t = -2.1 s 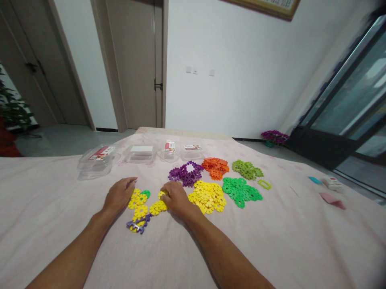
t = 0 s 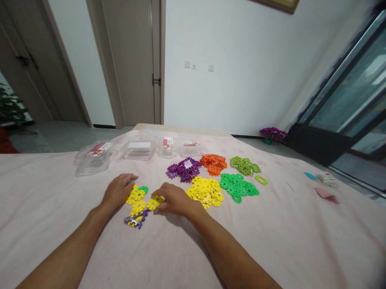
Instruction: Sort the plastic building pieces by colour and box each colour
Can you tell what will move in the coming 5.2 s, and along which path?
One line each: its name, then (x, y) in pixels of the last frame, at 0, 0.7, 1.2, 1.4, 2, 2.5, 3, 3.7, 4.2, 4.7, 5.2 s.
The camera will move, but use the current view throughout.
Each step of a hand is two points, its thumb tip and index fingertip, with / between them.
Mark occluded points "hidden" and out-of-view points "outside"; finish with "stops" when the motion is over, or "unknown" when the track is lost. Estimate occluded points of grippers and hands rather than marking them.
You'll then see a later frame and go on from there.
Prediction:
bunch of yellow flower pieces: (155, 203) (159, 194) (181, 183) (191, 180) hidden hidden hidden hidden hidden hidden hidden
yellow flower piece: hidden hidden hidden hidden hidden (154, 196) (151, 198) (176, 182) hidden hidden hidden
purple triangular piece: (137, 220) (137, 220) (137, 220) (137, 220) (137, 220) (139, 225) (139, 225) (139, 225) (139, 225) (133, 228) (159, 182)
green flower piece: (144, 190) (144, 190) (144, 190) (144, 190) (144, 190) (154, 190) (153, 193) stops
left hand: (133, 181)/(137, 178) (133, 182)/(137, 179) (133, 182)/(137, 179) (133, 182)/(136, 179) (137, 182)/(140, 179) (137, 172)/(149, 165) (134, 179)/(136, 174) (134, 180)/(137, 177) stops
right hand: (155, 213)/(152, 198) (164, 193)/(161, 191) (185, 183)/(187, 185) (196, 180)/(198, 182) (205, 178)/(201, 178) (174, 192)/(167, 190) (153, 203)/(147, 192) (176, 186)/(180, 186) (180, 189)/(178, 188) (137, 234)/(140, 222) (164, 187)/(164, 183)

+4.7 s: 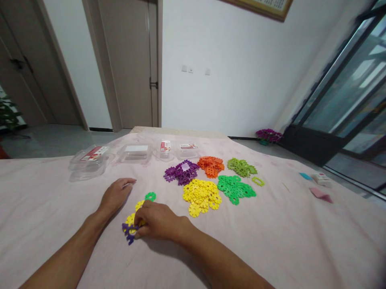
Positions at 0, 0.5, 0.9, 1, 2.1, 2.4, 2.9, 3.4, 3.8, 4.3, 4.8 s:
purple triangular piece: (130, 233) (157, 185) (171, 175) (171, 175) hidden hidden hidden hidden hidden hidden hidden
green flower piece: (151, 197) (151, 197) (150, 197) (149, 198) (221, 177) hidden hidden hidden hidden hidden hidden
bunch of yellow flower pieces: (134, 215) (134, 215) (134, 215) (134, 215) (134, 215) (134, 215) (136, 219) (137, 220) (131, 229) (129, 234) (149, 213)
right hand: (134, 239)/(137, 226) (161, 190)/(162, 187) (157, 198)/(150, 192) (152, 203)/(144, 196) (223, 173)/(218, 173) (197, 174)/(192, 173) (144, 210)/(133, 206) (146, 207)/(138, 204) (141, 227)/(133, 218) (138, 233)/(138, 223) (155, 210)/(153, 204)

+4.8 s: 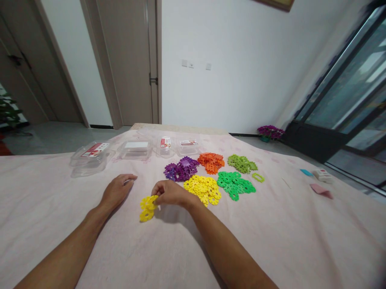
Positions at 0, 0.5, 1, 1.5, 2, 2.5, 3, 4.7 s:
left hand: (131, 181)/(136, 178) (132, 181)/(136, 179) (132, 181)/(136, 179) (129, 179)/(134, 173) (140, 164)/(144, 155) (145, 156)/(148, 151) (141, 163)/(142, 163) unknown
right hand: (156, 205)/(153, 199) (195, 180)/(191, 177) (165, 207)/(161, 206) (147, 206)/(143, 203) (146, 204)/(143, 202) (147, 203)/(143, 202) (146, 204)/(143, 203) (168, 152)/(166, 149)

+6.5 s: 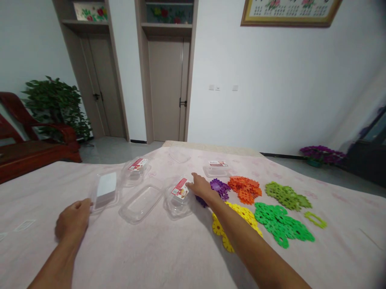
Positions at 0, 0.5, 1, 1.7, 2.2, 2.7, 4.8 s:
clear lid with white label: (107, 185) (96, 196) (97, 195) stops
clear lid with red label: (180, 189) (162, 200) (131, 232) stops
clear plastic container: (179, 205) (156, 233) (177, 197) (171, 170) (189, 159) (201, 153) (184, 206)
left hand: (91, 200)/(90, 207) (79, 206)/(64, 210) (113, 186)/(116, 184) (156, 165)/(158, 164) (105, 189)/(108, 181) (94, 202)/(97, 191) unknown
right hand: (189, 184)/(193, 174) (181, 180)/(176, 178) (191, 204)/(188, 206) (185, 175)/(194, 162) unknown

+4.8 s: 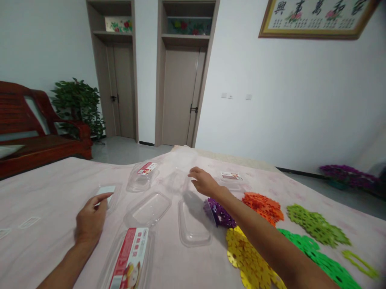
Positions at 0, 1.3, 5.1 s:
clear plastic container: (194, 222) (159, 286) (174, 272)
clear plastic container: (179, 181) (204, 224) (204, 224)
clear lid with red label: (231, 177) (231, 177) (198, 174)
right hand: (194, 182)/(187, 179) outside (209, 177)/(212, 176)

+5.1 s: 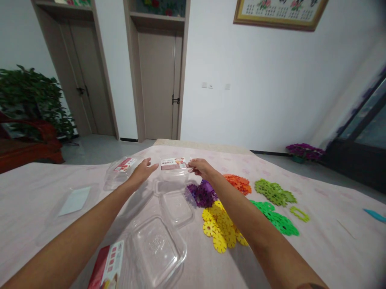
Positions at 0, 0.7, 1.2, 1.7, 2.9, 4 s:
clear lid with red label: (109, 267) (109, 267) hidden hidden (84, 274) (84, 274)
clear plastic container: (156, 251) (156, 256) (149, 234) (150, 238) (150, 238) (181, 249)
clear plastic container: (177, 207) (177, 207) (177, 207) (177, 207) (170, 194) (166, 194)
clear lid with red label: (174, 164) (74, 199) (71, 238) stops
left hand: (158, 164)/(154, 160) (69, 222)/(86, 206) unknown
right hand: (187, 165)/(189, 164) (180, 282)/(169, 243) (179, 233)/(164, 222) (202, 227)/(201, 205) (220, 221)/(225, 205) (219, 224)/(219, 201)

